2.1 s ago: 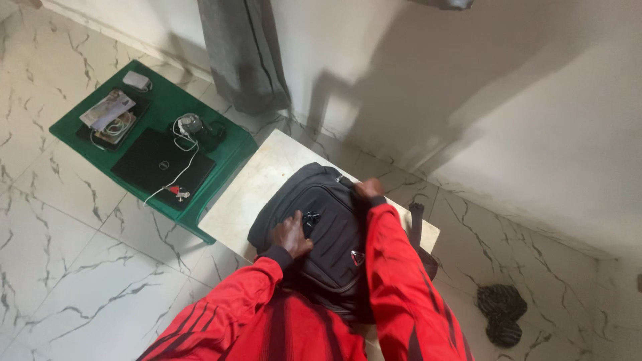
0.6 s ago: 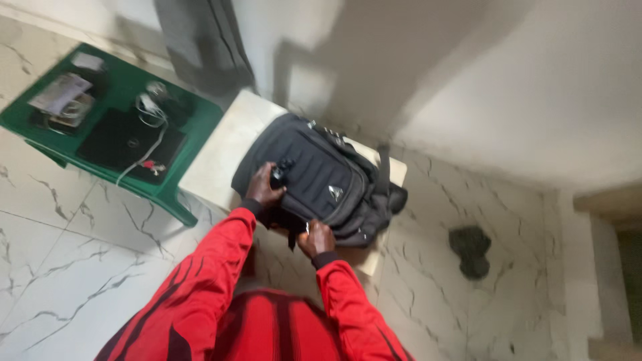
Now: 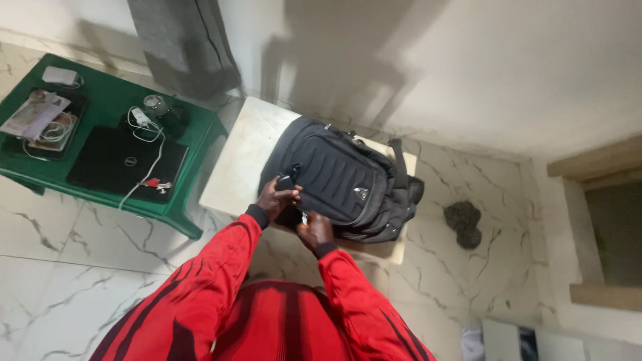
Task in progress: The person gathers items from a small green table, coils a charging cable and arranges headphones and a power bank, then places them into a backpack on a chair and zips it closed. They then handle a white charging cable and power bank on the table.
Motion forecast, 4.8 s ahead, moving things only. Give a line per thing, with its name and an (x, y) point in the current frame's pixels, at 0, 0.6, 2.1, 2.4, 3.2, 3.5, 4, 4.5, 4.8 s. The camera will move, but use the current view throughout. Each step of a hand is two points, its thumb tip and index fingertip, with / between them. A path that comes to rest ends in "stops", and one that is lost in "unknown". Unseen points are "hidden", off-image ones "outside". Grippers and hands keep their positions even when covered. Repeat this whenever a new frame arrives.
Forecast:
black backpack: (339, 183) (333, 177) (364, 177) (358, 176) (351, 170) (365, 165) (369, 170) (358, 165) (335, 161)
black charger with coiled cable: (287, 180) (283, 173) (398, 230) (394, 193) (388, 177) (381, 166) (377, 185) (383, 190) (388, 197)
left hand: (299, 188)/(298, 177) (292, 181)/(295, 177) (378, 207)/(374, 201) (370, 178)/(369, 182) (357, 180)/(347, 163) (368, 171)/(363, 152) (320, 151)/(309, 150) (300, 134)/(293, 136) (262, 123)/(255, 126)
right hand: (300, 217)/(305, 216) (289, 203)/(287, 203) (401, 211)/(392, 214) (399, 172)/(390, 177) (398, 165)/(389, 162) (390, 153)/(374, 152) (379, 167)/(368, 176) (385, 171)/(381, 181) (391, 176)/(388, 181)

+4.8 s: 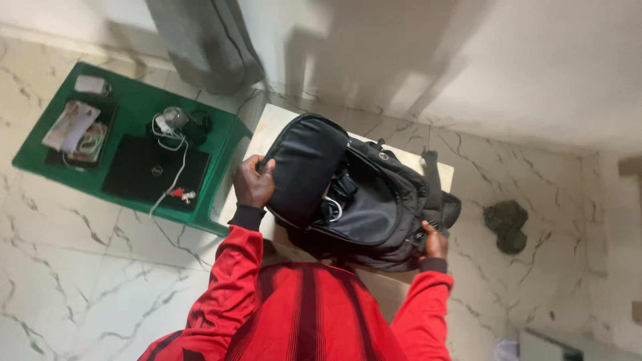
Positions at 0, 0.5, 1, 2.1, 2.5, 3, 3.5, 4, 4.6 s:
black backpack: (359, 199) (349, 195) (364, 192) (353, 164) (356, 166) (363, 181) (371, 183) stops
black charger with coiled cable: (421, 238) (405, 222) (443, 228) (396, 165) (386, 155) (311, 153) (302, 168) (303, 168) (335, 165)
left hand: (273, 162)/(266, 164) (263, 156)/(257, 156) (282, 149)/(277, 151) (361, 219)/(367, 156) (378, 202)/(385, 147) (307, 178)/(317, 136) (304, 181)/(307, 162) (307, 183)/(304, 160) (346, 179)/(326, 156)
right hand: (426, 213)/(422, 217) (391, 217)/(408, 224) (436, 215)/(434, 223) (380, 166)/(381, 167) (372, 160)/(386, 158) (368, 167)/(388, 159) (473, 184)/(469, 183) (412, 182)/(409, 184) (417, 168)/(410, 164)

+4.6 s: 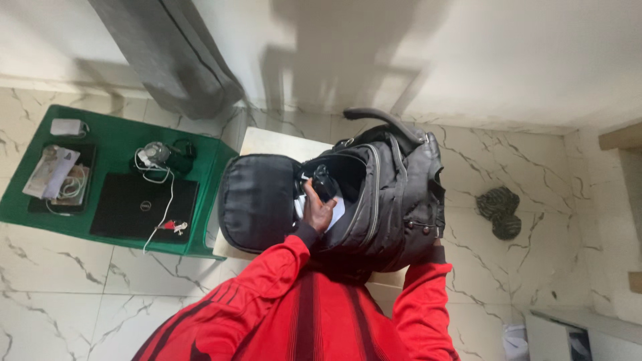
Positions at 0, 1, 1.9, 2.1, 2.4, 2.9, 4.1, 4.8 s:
black charger with coiled cable: (322, 187) (322, 194) (329, 199) (330, 196) (310, 194) (317, 198) (314, 194) (308, 192)
left hand: (334, 199)/(312, 178) (332, 219)/(320, 200) (332, 212)/(329, 208) (334, 206)/(332, 200) (313, 204)/(300, 191) (327, 207)/(312, 192) (315, 203)/(312, 192) (311, 198)/(303, 182)
right hand: (402, 184)/(394, 180) (402, 228)/(401, 211) (414, 215)/(403, 206) (414, 213)/(401, 204) (414, 216)/(401, 209) (415, 212)/(402, 202) (425, 204)/(426, 195) (355, 202)/(378, 172)

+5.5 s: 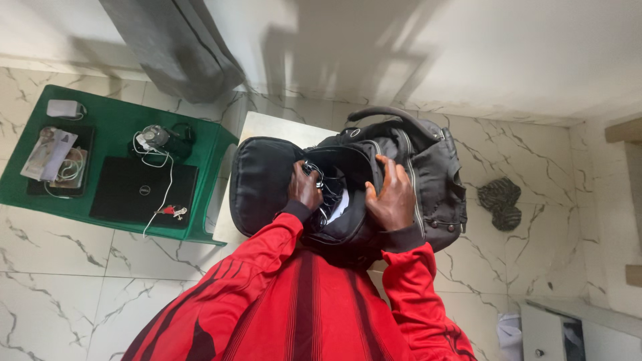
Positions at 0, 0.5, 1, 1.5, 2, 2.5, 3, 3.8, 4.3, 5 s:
black backpack: (369, 189) (369, 191) (368, 189) (374, 198) (363, 192) (361, 190) (354, 196) (355, 201) (366, 206) (373, 208)
left hand: (318, 186)/(317, 173) (317, 189)/(320, 171) (265, 177)/(239, 154) (292, 170)/(288, 174) (357, 183)/(356, 166) (318, 190)/(295, 161) (317, 192)/(292, 164) (312, 199)/(292, 168) (328, 247)/(337, 232) (367, 253)/(370, 238)
right hand: (369, 185)/(380, 155) (366, 186)/(379, 158) (391, 187)/(419, 168) (418, 189)/(437, 185) (390, 188)/(407, 182) (370, 199)/(388, 184) (304, 256)/(321, 265) (302, 252)/(306, 261) (337, 267)/(340, 270) (389, 257)/(403, 241)

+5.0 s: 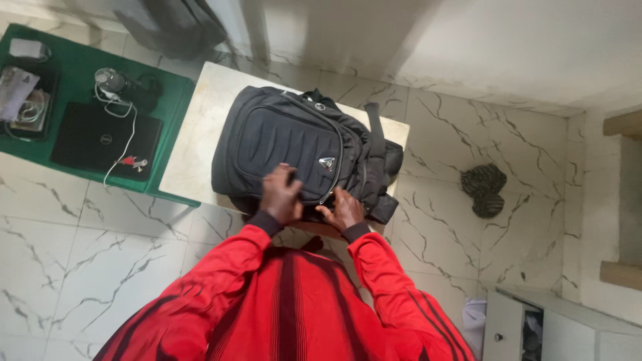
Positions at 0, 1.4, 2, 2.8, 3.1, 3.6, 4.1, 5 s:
black backpack: (304, 155) (306, 157) (302, 156) (307, 159) (311, 156) (314, 160) (312, 159) (313, 145)
left hand: (295, 202)/(297, 185) (328, 198)/(324, 191) (320, 202)/(317, 195) (348, 123)/(346, 122) (333, 90)/(327, 90) (267, 85)/(263, 68) (241, 172)/(241, 143) (189, 286)/(192, 279)
right hand: (315, 207)/(333, 193) (332, 192)/(335, 190) (348, 147)/(351, 146) (343, 124)/(356, 105) (324, 149)/(335, 153) (331, 185)/(334, 185) (310, 204)/(325, 180) (230, 306)/(240, 291)

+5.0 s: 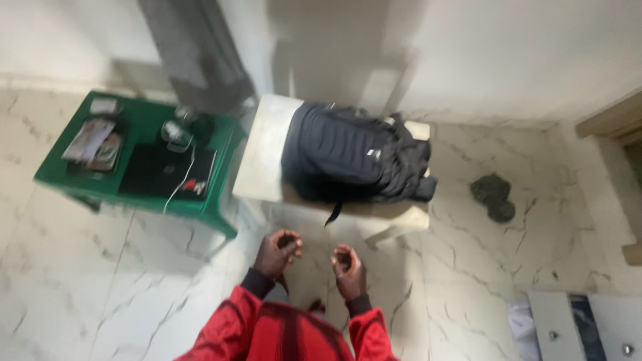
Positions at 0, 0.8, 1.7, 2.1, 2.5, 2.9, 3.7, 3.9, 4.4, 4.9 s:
left hand: (299, 240)/(298, 237) (93, 238)/(107, 243) outside outside outside outside outside/(2, 77) (18, 78)/(29, 83) (40, 85)/(43, 87) (55, 91)/(54, 91)
right hand: (332, 258)/(337, 246) (156, 249)/(162, 236) (52, 166)/(57, 162) (67, 126)/(69, 124) (60, 115)/(68, 115) (25, 96)/(34, 97) (48, 91)/(50, 88) (58, 89)/(60, 86) (60, 88)/(64, 89) (63, 95)/(68, 97)

